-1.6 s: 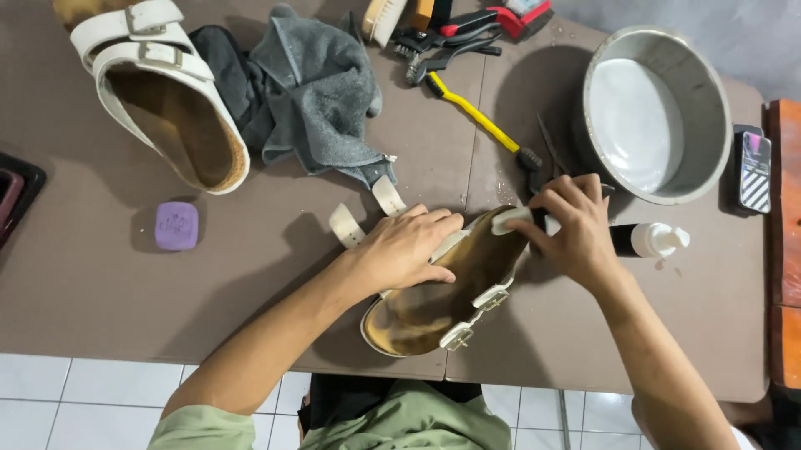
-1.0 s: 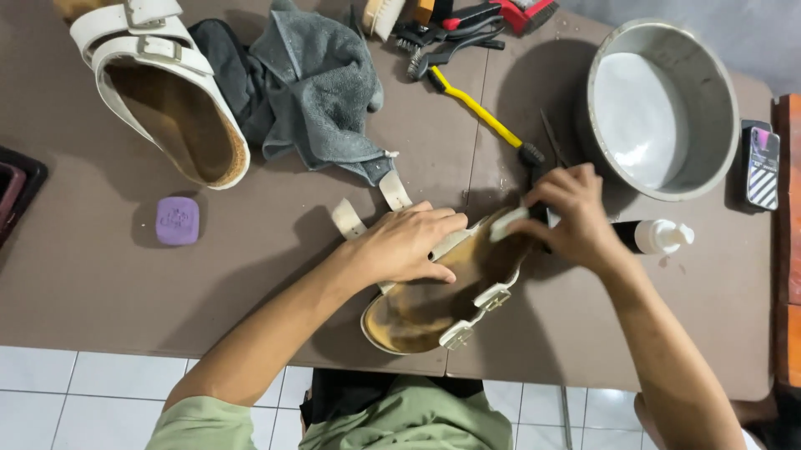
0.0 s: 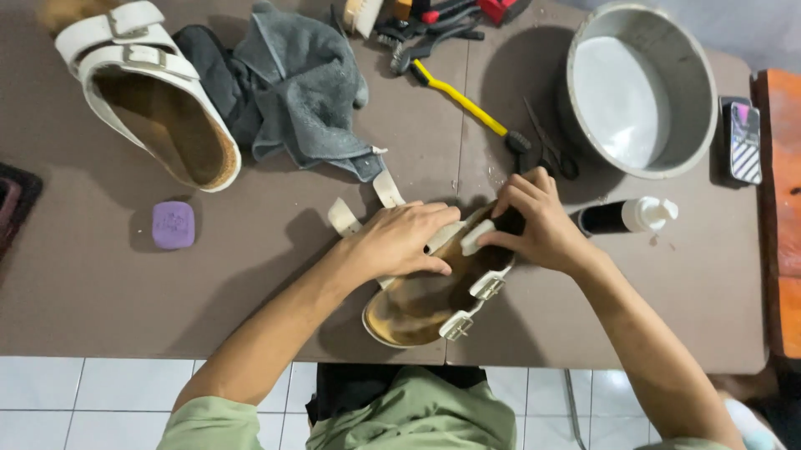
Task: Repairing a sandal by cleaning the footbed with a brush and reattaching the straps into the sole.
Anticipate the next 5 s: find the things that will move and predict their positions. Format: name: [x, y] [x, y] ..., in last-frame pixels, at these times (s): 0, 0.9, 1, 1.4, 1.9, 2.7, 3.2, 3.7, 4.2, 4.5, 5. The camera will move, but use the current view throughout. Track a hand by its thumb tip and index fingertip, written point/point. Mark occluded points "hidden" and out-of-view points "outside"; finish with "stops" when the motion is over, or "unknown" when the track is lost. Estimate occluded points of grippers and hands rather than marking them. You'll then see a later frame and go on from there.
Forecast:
white sandal with unbuckled straps: [443, 275] [426, 259] [420, 263] [422, 263] [434, 260] [435, 261] [432, 270] [436, 266] [456, 269] [435, 254] [433, 254]
small white-headed brush with black handle: [487, 234] [495, 195] [450, 236] [459, 226] [505, 192] [503, 196] [466, 230] [535, 295] [508, 291] [509, 279] [506, 289]
left hand: [446, 273]/[458, 224] [424, 256]/[440, 210] [423, 253]/[440, 208] [427, 255]/[446, 209] [428, 260]/[443, 214] [430, 263]/[446, 213] [435, 263]/[450, 217] [432, 261]/[443, 209] [449, 245]/[457, 186] [448, 226]/[448, 157] [467, 158]/[452, 174]
right hand: [476, 248]/[499, 216] [482, 211]/[513, 182] [439, 252]/[463, 222] [449, 240]/[471, 209] [492, 205]/[523, 176] [491, 213]/[519, 184] [461, 243]/[482, 214] [559, 261]/[506, 227] [523, 249]/[490, 255] [522, 236]/[486, 242] [522, 246]/[487, 248]

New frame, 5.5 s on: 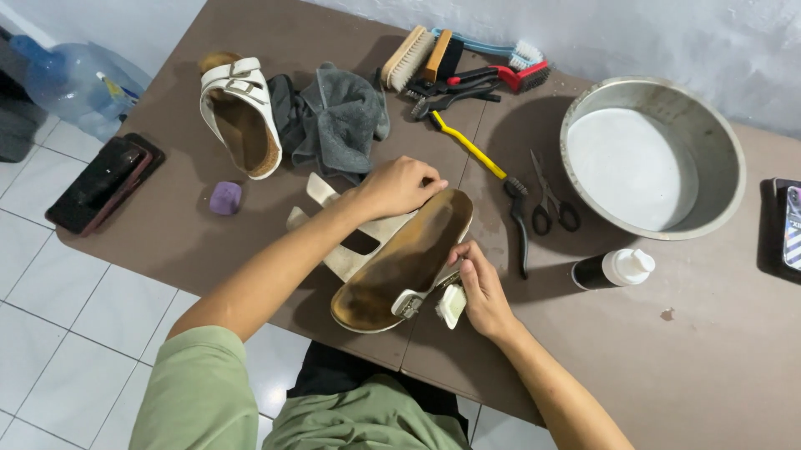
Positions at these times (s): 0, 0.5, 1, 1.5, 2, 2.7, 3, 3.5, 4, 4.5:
white sandal with unbuckled straps: [403, 261] [405, 250] [384, 183] [390, 282] [477, 305] [508, 226] [497, 241] [490, 222] [470, 204] [476, 199]
small white-headed brush with black handle: [453, 299] [472, 303] [496, 285] [443, 324] [474, 369] [452, 292] [438, 302] [483, 280] [463, 279] [466, 279]
left hand: [440, 186]/[437, 193] [427, 179]/[443, 158] [333, 190]/[340, 126] [370, 282]/[379, 273] [431, 305]/[468, 284] [456, 219]/[500, 213] [447, 235]/[490, 242] [449, 214]/[497, 223] [429, 199]/[476, 211] [442, 198]/[472, 218]
right hand: [467, 255]/[449, 260] [496, 261]/[460, 248] [519, 247]/[490, 274] [449, 277]/[429, 279] [496, 332]/[510, 362] [471, 254]/[485, 275] [458, 261]/[473, 285] [517, 228]/[519, 249] [489, 254]/[485, 274] [457, 291]/[476, 298]

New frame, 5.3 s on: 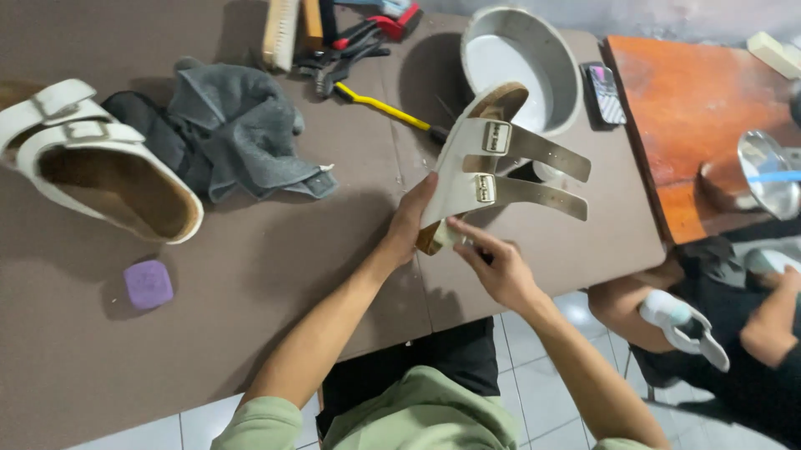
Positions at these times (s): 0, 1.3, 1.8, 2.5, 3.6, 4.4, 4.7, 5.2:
white sandal with unbuckled straps: [471, 167] [478, 160] [455, 170] [460, 164] [472, 185] [458, 175] [466, 171] [459, 168]
small white-headed brush with black handle: [453, 239] [452, 244] [460, 231] [457, 230] [488, 232] [461, 225] [477, 217] [465, 217]
left hand: [445, 169]/[455, 174] [452, 157]/[471, 160] [428, 181]/[457, 181] [425, 177]/[447, 199] [440, 184]/[469, 195] [432, 175]/[458, 188] [437, 172]/[463, 197] [424, 177]/[454, 187]
right hand: [450, 247]/[445, 218] [454, 256]/[450, 228] [459, 242]/[455, 218] [454, 241]/[450, 217] [480, 234]/[476, 214] [472, 238]/[460, 219] [484, 230]/[477, 204] [477, 231]/[463, 213]

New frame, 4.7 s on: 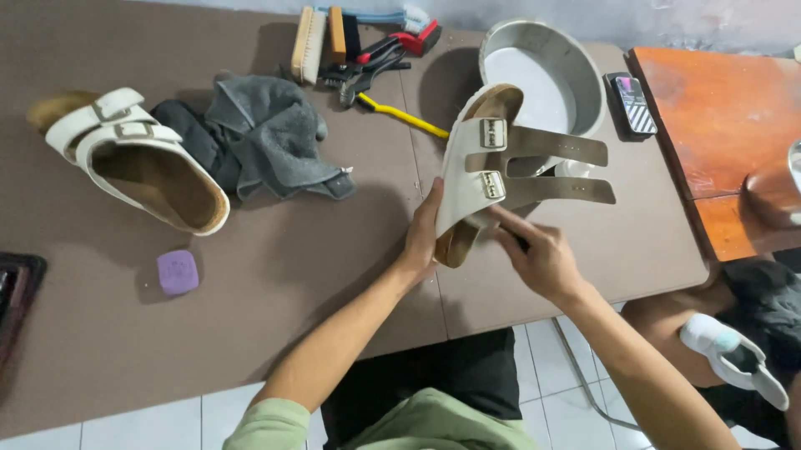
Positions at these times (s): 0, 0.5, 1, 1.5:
right hand: [498, 236]/[491, 208] [490, 235]/[476, 217] [502, 231]/[490, 214] [496, 239]/[488, 212]

